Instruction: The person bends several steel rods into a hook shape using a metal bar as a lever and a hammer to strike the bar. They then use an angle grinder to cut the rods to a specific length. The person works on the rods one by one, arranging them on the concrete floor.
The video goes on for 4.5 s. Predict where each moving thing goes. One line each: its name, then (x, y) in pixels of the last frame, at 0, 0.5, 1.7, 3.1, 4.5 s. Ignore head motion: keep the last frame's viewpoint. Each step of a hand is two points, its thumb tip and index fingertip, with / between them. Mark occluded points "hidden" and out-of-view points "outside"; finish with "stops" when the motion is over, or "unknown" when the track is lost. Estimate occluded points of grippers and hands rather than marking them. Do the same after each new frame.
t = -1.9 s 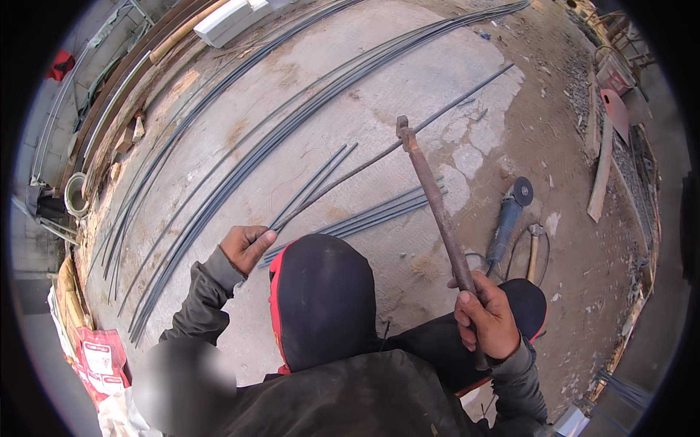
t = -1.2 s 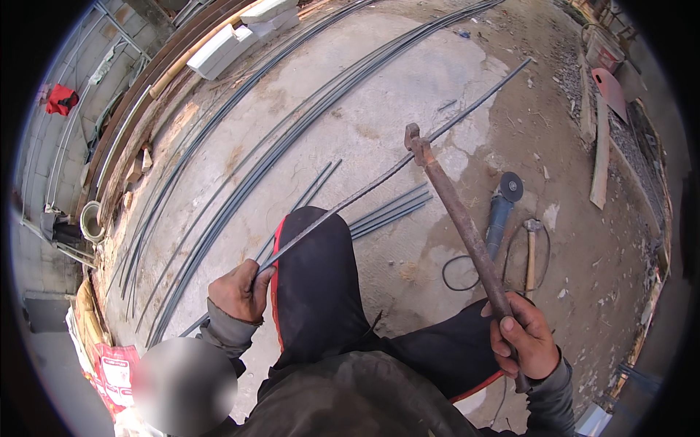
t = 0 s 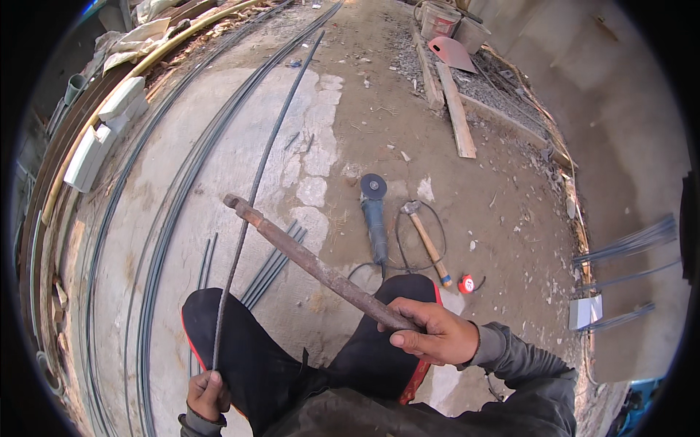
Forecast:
dark ribbed steel rod: (256, 184) (277, 188) (238, 215) (219, 263) (222, 215)
rusty metal bending bar: (319, 270) (339, 265) (313, 253) (357, 223) (351, 238)
left hand: (211, 370)/(221, 396) (221, 363)/(232, 395) (211, 351)/(230, 387) (212, 334)/(203, 332) (202, 295)/(202, 303)
right hand: (394, 337)/(388, 331) (408, 341)/(404, 329) (361, 334)/(364, 329) (377, 227)/(361, 239) (363, 251)/(348, 267)

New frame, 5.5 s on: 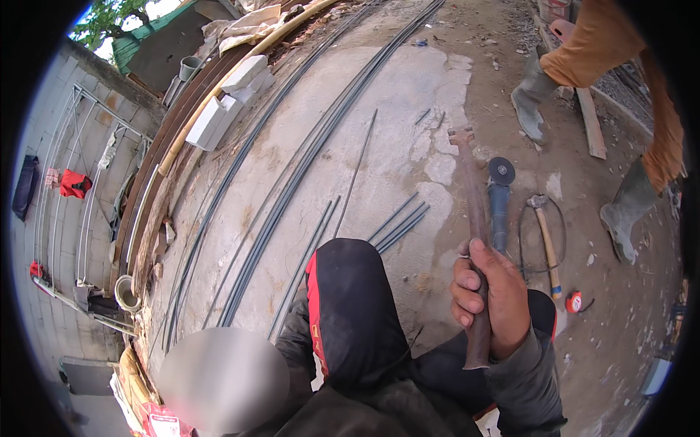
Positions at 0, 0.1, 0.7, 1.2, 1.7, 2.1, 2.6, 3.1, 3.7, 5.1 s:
dark ribbed steel rod: (352, 184) (351, 185) (266, 54) (245, 87) (188, 157) (206, 189) (251, 240) (313, 255) (312, 251) (343, 206)
rusty metal bending bar: (479, 232) (475, 226) (449, 198) (491, 213) (476, 220) (553, 193) hidden hidden hidden hidden
left hand: (318, 288)/(316, 295) (317, 292)/(317, 301) (298, 148)/(301, 163) (218, 42)/(224, 46) (195, 143)/(200, 135) (209, 176)/(221, 176) (256, 238)/(252, 243) (309, 268)/(296, 259) (305, 272)/(295, 265) (329, 251)/(319, 245)
right hand: (479, 240)/(470, 258) (473, 237)/(462, 252) (449, 234)/(443, 244) (481, 223)/(479, 244) (477, 228)/(468, 240) (571, 223)/(548, 221) (598, 330)/(602, 337) (576, 339)/(582, 345) (540, 367)/(546, 373) (558, 271)/(568, 266)

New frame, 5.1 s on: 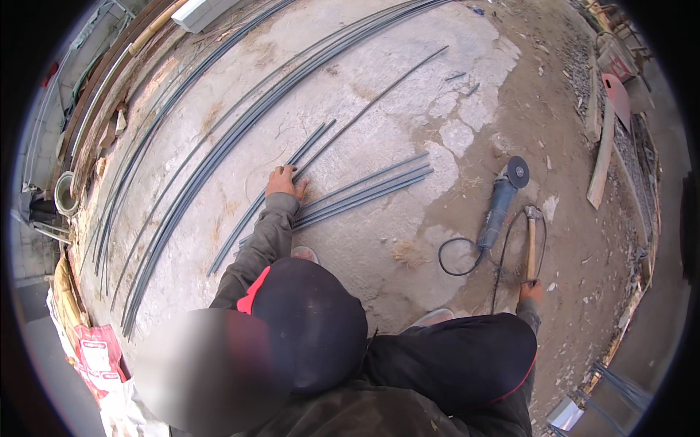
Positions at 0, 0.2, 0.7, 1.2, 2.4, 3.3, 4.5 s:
dark ribbed steel rod: (339, 133) (338, 137) (350, 131) (353, 133) (351, 137) (357, 127) (360, 127)
wooden-handled hammer: (533, 248) (546, 258) (583, 323) (607, 205) (403, 154) (437, 82) (429, 109)
left hand: (305, 179)/(295, 169) (301, 185)/(293, 177) (321, 164)/(314, 160) (316, 179)/(308, 179) (317, 182)/(310, 181) (328, 183)/(311, 160) (342, 190)/(320, 162)
right hand: (523, 284)/(533, 283) (556, 290)/(566, 287) (582, 360)/(593, 357) (592, 253)/(585, 251) (408, 179)/(420, 186) (427, 117)/(432, 128) (430, 132)/(443, 138)

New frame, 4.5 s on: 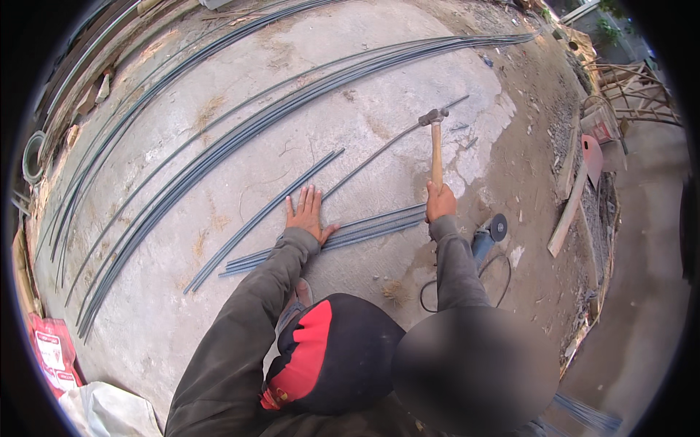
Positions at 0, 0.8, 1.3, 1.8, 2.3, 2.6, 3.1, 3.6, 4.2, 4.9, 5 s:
wooden-handled hammer: (436, 164) (443, 188) (444, 191) (430, 190) (427, 190) (452, 174) (436, 183) (427, 182) (444, 158) (455, 155) (488, 145)
left hand: (335, 224)/(316, 192) (321, 197)/(317, 195) (325, 201)/(324, 195) (323, 199)/(321, 193) (332, 202)/(326, 190) (325, 201)/(320, 200) (329, 201)/(323, 197) (327, 202)/(323, 199) (329, 199)/(325, 181) (323, 199)/(321, 180) (323, 200)/(322, 181)
right hand: (430, 183)/(438, 190) (430, 200)/(425, 211) (429, 204)/(424, 214) (416, 203)/(413, 213) (414, 205)/(410, 215) (433, 188)/(429, 197) (423, 196)/(419, 205) (414, 196)/(411, 207) (429, 175)/(429, 183) (442, 164)/(438, 174) (469, 152)/(462, 160)

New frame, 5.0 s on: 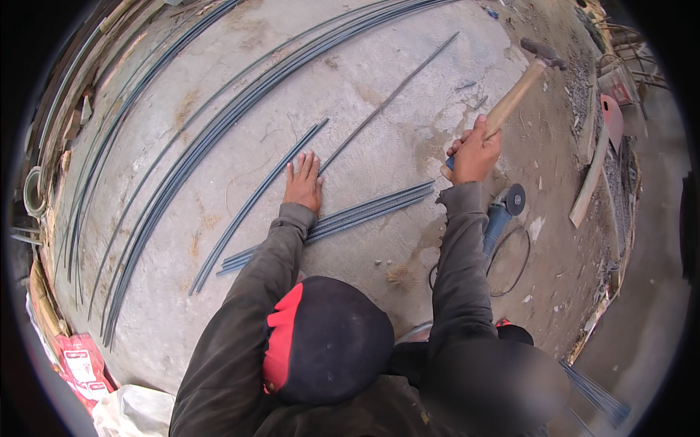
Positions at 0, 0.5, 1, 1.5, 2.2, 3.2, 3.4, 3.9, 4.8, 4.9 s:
dark ribbed steel rod: (358, 130) (355, 127) (349, 126) (354, 136) (374, 137) (375, 150) (385, 146) (390, 156) (393, 112) (371, 111)
wooden-handled hammer: (503, 109) (423, 103) (473, 141) (422, 139) (420, 152) (428, 176) (451, 181) (446, 196) stops
left hand: (319, 179)/(315, 159) (323, 180)/(316, 158) (317, 168)/(313, 166) (322, 177)/(319, 174) (331, 183)/(325, 180) (318, 192)/(306, 191) (313, 193)/(305, 206) (303, 231)/(296, 232) (287, 184)/(276, 194) (271, 190)/(260, 197)
right hand: (480, 118)/(473, 127) (415, 127)/(420, 139) (454, 157)/(448, 168) (409, 162)/(411, 173) (404, 174)/(406, 185) (413, 189)/(415, 198) (437, 201)/(449, 204) (528, 133)/(538, 134) (433, 388)/(427, 394) (431, 377)/(428, 384)

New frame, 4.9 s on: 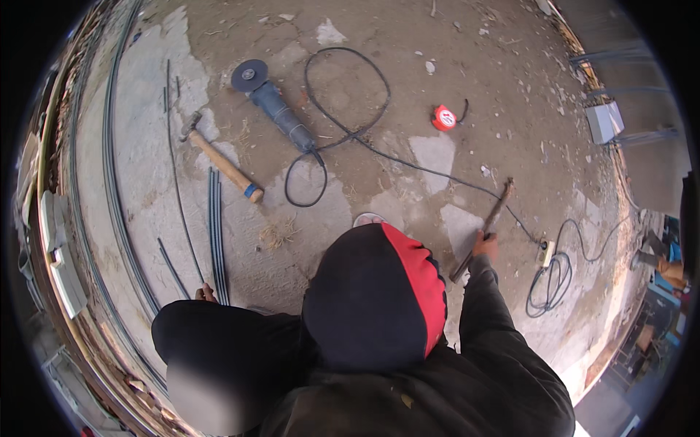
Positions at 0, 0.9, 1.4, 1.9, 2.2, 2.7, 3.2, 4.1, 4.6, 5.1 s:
dark ribbed steel rod: (176, 184) (53, 204) (64, 147) (55, 183) (82, 175) (171, 192) (165, 177) (164, 183) (142, 193) (163, 185)
rusty metal bending bar: (486, 229) (85, 89) (101, 31) (185, 26) (227, 169) (307, 208) (324, 194) (290, 201) (268, 125) (262, 165)
left hand: (202, 283)/(209, 291) (138, 340)/(150, 349) (137, 340)/(149, 351) (126, 352)/(137, 362) (132, 347)/(142, 358) (166, 339)/(174, 356) (188, 357)/(196, 370) (192, 356)/(203, 372) (199, 361)/(213, 379) (207, 363)/(221, 377)
right hand: (479, 230)/(487, 236) (123, 115)/(149, 79) (123, 64)/(163, 11) (265, 114)/(315, 88) (302, 294)/(282, 204) (377, 290)/(353, 249) (385, 257)/(350, 221) (344, 318)/(339, 251) (350, 230)/(353, 188) (317, 262)/(330, 234)

